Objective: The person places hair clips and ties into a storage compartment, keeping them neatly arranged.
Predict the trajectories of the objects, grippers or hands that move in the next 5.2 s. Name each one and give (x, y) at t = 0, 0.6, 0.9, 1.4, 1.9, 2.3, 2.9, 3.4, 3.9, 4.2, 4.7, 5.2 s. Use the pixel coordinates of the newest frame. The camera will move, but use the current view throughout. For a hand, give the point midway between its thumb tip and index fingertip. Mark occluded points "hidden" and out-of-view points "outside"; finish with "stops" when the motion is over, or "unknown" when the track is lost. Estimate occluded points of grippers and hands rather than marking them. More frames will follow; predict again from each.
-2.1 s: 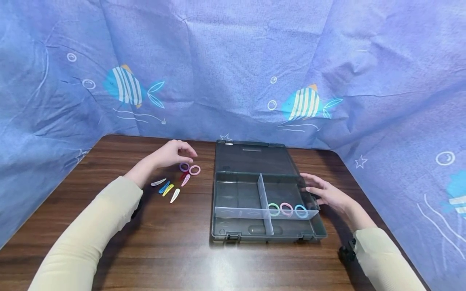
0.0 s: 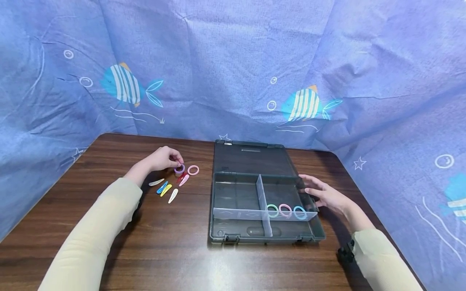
purple hair tie: (180, 169) (183, 166) (187, 165) (195, 160) (206, 154) (220, 152) (242, 155) (262, 163) (273, 173) (274, 179) (273, 188) (270, 195)
left hand: (179, 165) (183, 162) (186, 160) (196, 156) (208, 149) (223, 147) (246, 149) (266, 158) (278, 168) (280, 174) (280, 186) (277, 195)

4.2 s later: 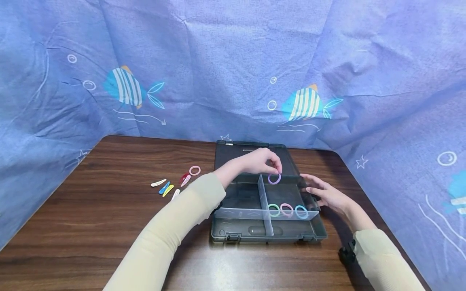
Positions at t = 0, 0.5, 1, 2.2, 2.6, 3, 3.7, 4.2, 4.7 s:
purple hair tie: (275, 178) (273, 188) (271, 194) (269, 198) stops
left hand: (280, 174) (280, 186) (278, 194) (273, 188) (266, 186) (255, 178) (231, 166) (213, 160) (198, 162)

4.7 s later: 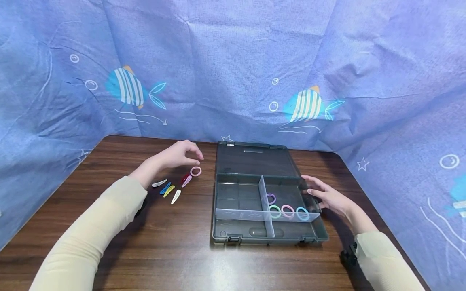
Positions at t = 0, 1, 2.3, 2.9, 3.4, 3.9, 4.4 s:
pink hair tie: (196, 171) (196, 171) (192, 171) (195, 168) (205, 161) (221, 155) (245, 154)
left hand: (200, 162) (195, 168) (195, 168) (197, 165) (207, 158) (224, 151) (250, 150)

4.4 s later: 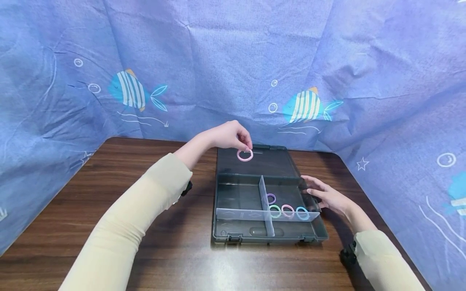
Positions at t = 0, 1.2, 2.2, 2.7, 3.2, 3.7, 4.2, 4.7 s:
pink hair tie: (245, 154) (285, 181) (284, 198) stops
left hand: (249, 150) (292, 179) (292, 198) (292, 199) (294, 195) (292, 195) (280, 197) (259, 191)

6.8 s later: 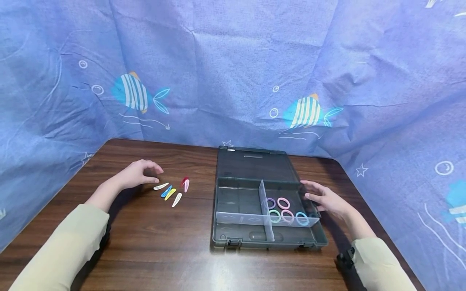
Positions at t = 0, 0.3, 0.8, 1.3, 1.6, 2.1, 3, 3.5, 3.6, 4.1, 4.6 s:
cream snap hair clip: (161, 187) (161, 187) (161, 186) (163, 186) (162, 181) (170, 174) (199, 168) (219, 174) (223, 176) (239, 183) (247, 191)
left hand: (158, 178) (158, 183) (159, 187) (159, 188) (158, 183) (167, 175) (196, 169) (216, 175) (220, 176) (237, 183) (248, 191)

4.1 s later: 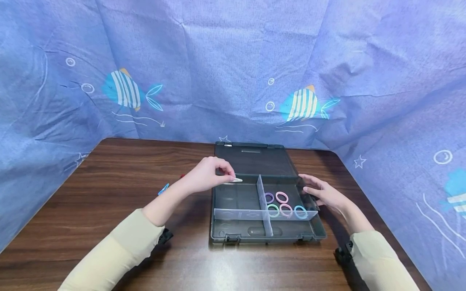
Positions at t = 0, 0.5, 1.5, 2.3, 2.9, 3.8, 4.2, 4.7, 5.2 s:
cream snap hair clip: (234, 180) (244, 187) (250, 205) stops
left hand: (233, 180) (244, 187) (251, 205) (249, 209) (248, 202) (224, 191) (207, 186) (185, 183) (167, 181)

